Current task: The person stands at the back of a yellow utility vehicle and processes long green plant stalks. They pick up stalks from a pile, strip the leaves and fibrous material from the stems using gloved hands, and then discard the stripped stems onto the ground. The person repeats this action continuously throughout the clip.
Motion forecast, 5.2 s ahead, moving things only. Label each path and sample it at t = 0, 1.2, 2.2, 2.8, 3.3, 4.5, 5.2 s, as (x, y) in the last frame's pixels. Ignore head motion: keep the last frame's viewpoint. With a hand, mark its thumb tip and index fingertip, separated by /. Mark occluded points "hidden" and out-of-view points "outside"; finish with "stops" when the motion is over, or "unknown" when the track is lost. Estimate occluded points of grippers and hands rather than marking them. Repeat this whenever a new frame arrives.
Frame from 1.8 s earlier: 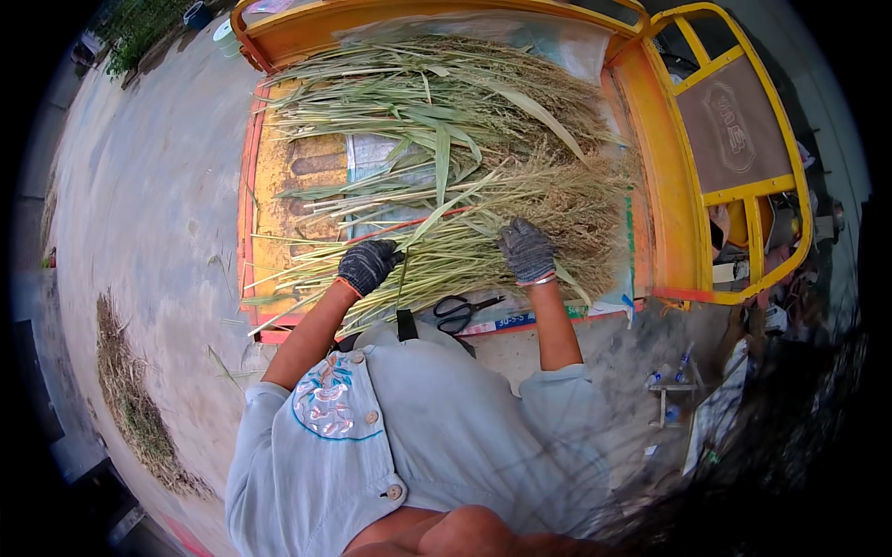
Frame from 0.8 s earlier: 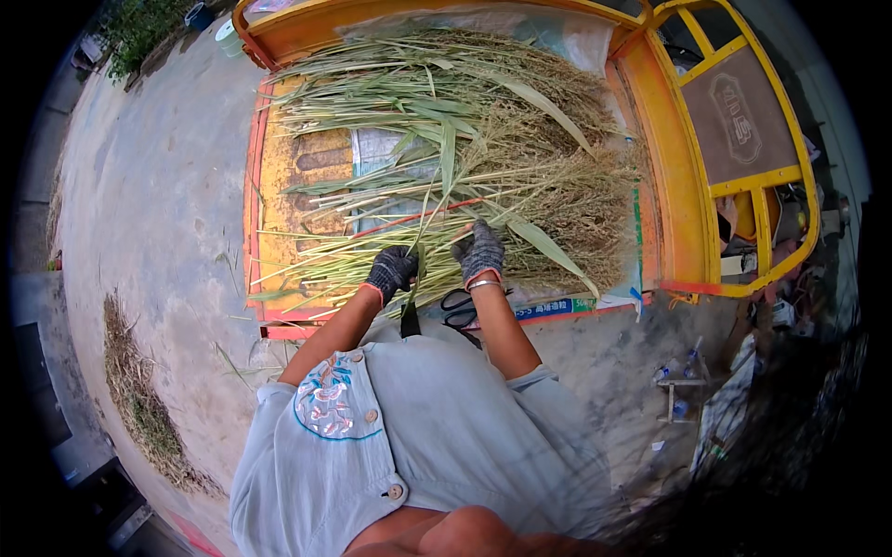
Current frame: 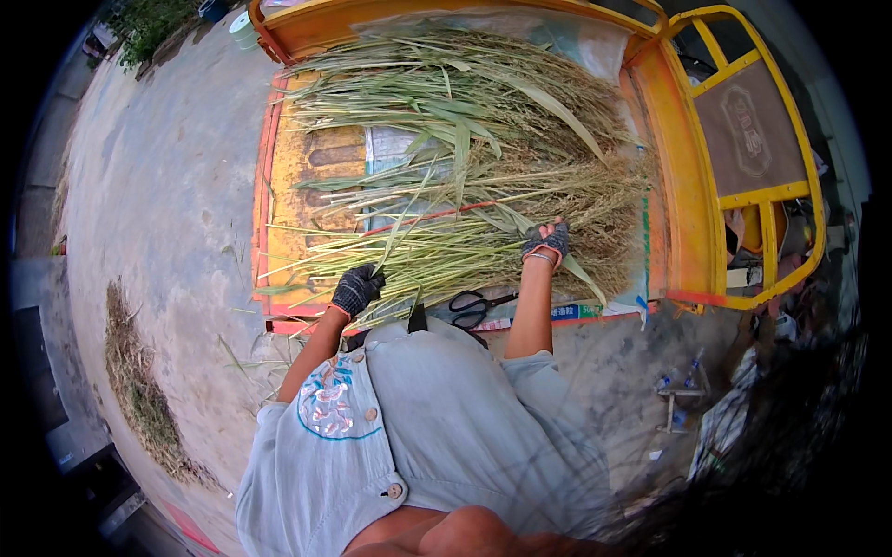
bunch of stripped sorghum stalks: (509, 244) (486, 241) (502, 231) (518, 236) (513, 217) (484, 229) (502, 247)
red-stemmed sorghum stalk: (477, 206) (477, 206) (477, 206) (500, 197) (503, 214) (448, 248) hidden
narrow pale green leaf: (396, 228) (364, 306) hidden hidden hidden hidden hidden
left hand: (381, 278)/(379, 279) (368, 286)/(368, 282) (376, 261)/(370, 247) (416, 229)/(414, 227) (401, 274)/(400, 268) (323, 325)/(324, 327) (395, 213)/(389, 189)
right hand: (566, 224)/(560, 217) (534, 211)/(529, 210) (524, 215)/(518, 223) (543, 212)/(535, 211) (551, 191)/(542, 184) (524, 195)/(512, 195) (528, 211)/(519, 211)

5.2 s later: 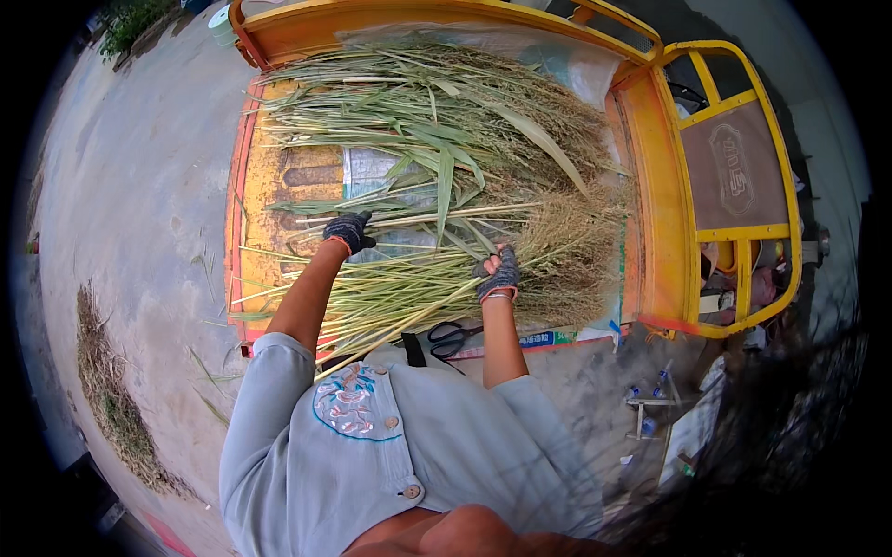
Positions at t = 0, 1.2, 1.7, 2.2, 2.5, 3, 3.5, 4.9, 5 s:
pale sorghum stalk with seed head: (481, 209) (481, 209) (481, 209) (474, 217) (484, 240) (475, 248) (463, 264) hidden hidden
long dark green leaf: hidden (171, 298) (194, 341) hidden hidden hidden hidden hidden hidden
left hand: (373, 243)/(367, 217) (179, 367)/(159, 378) (383, 240)/(378, 224) (388, 257)/(382, 251) (376, 276)/(376, 268) (383, 315)/(368, 279) (444, 281)/(442, 292) (410, 233)/(408, 222) (409, 234)/(406, 222)
right hand: (508, 244)/(499, 244) (530, 258)/(520, 256) (505, 253)/(499, 256) (495, 253)/(494, 248) (499, 247)/(499, 246) (507, 239)/(503, 239) (486, 249)/(487, 240) (503, 269)/(498, 271) (493, 273)/(490, 276)

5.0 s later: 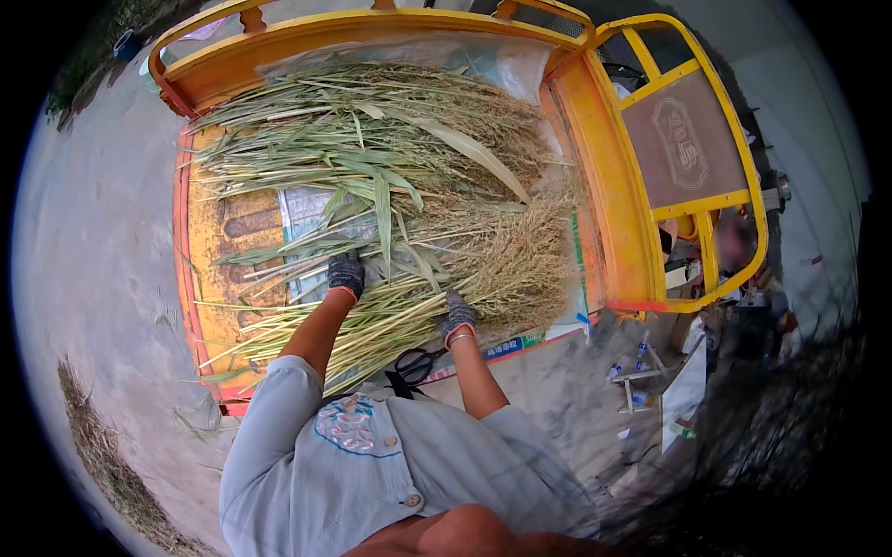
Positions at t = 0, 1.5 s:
bunch of stripped sorghum stalks: (439, 304) (412, 311)
thin sorghum stalk with seed head: (418, 244) (381, 307)
left hand: (360, 266)/(354, 255) (335, 374)/(336, 369)
right hand: (450, 292)/(448, 296) (410, 242)/(390, 244)

